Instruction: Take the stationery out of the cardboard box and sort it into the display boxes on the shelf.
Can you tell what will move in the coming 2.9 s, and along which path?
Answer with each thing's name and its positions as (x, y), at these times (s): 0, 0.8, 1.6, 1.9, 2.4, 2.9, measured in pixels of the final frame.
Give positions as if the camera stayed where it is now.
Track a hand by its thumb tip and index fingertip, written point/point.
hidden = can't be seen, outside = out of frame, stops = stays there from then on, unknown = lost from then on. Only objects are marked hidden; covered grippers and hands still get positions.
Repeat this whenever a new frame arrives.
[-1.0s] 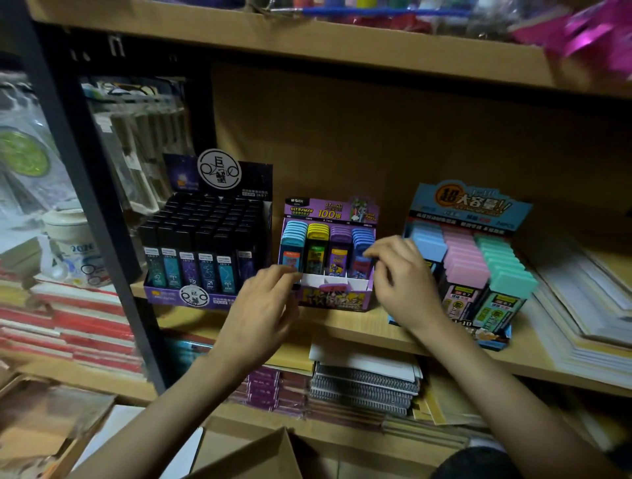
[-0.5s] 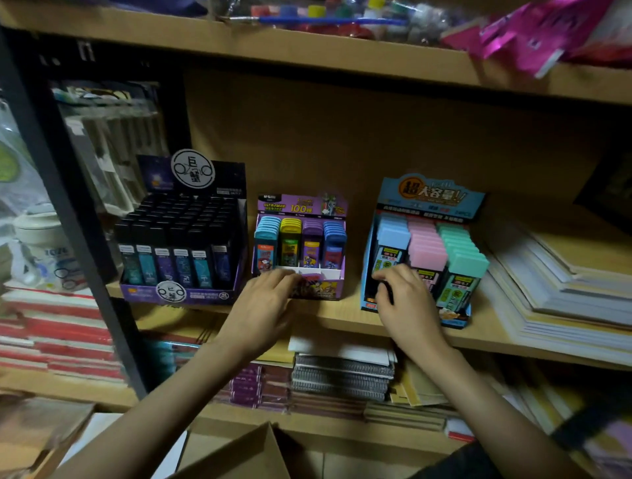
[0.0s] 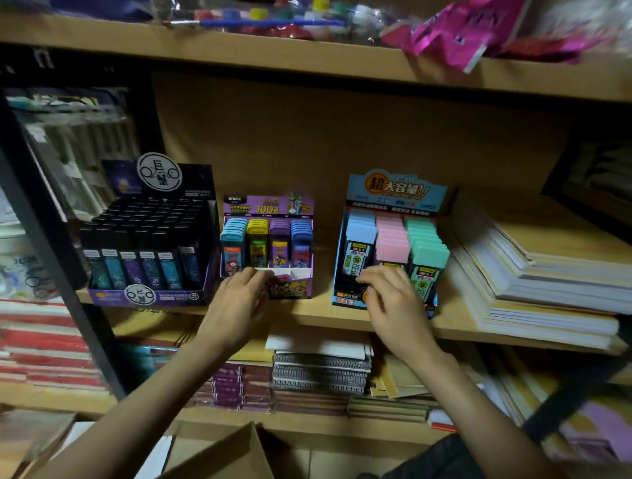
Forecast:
blue display box of pastel pencil lead cases: (391, 247) (393, 243) (392, 243) (391, 242) (390, 244) (368, 243)
left hand: (267, 297)/(272, 270) (367, 229)/(356, 212) (366, 233)/(369, 214) (369, 269)/(374, 247) (355, 303)/(354, 279) (325, 304)/(330, 290)
right hand: (371, 286)/(358, 277) (428, 233)/(431, 223) (415, 236)/(413, 223) (417, 259)/(406, 240) (433, 272)/(449, 258) (386, 290)/(393, 279)

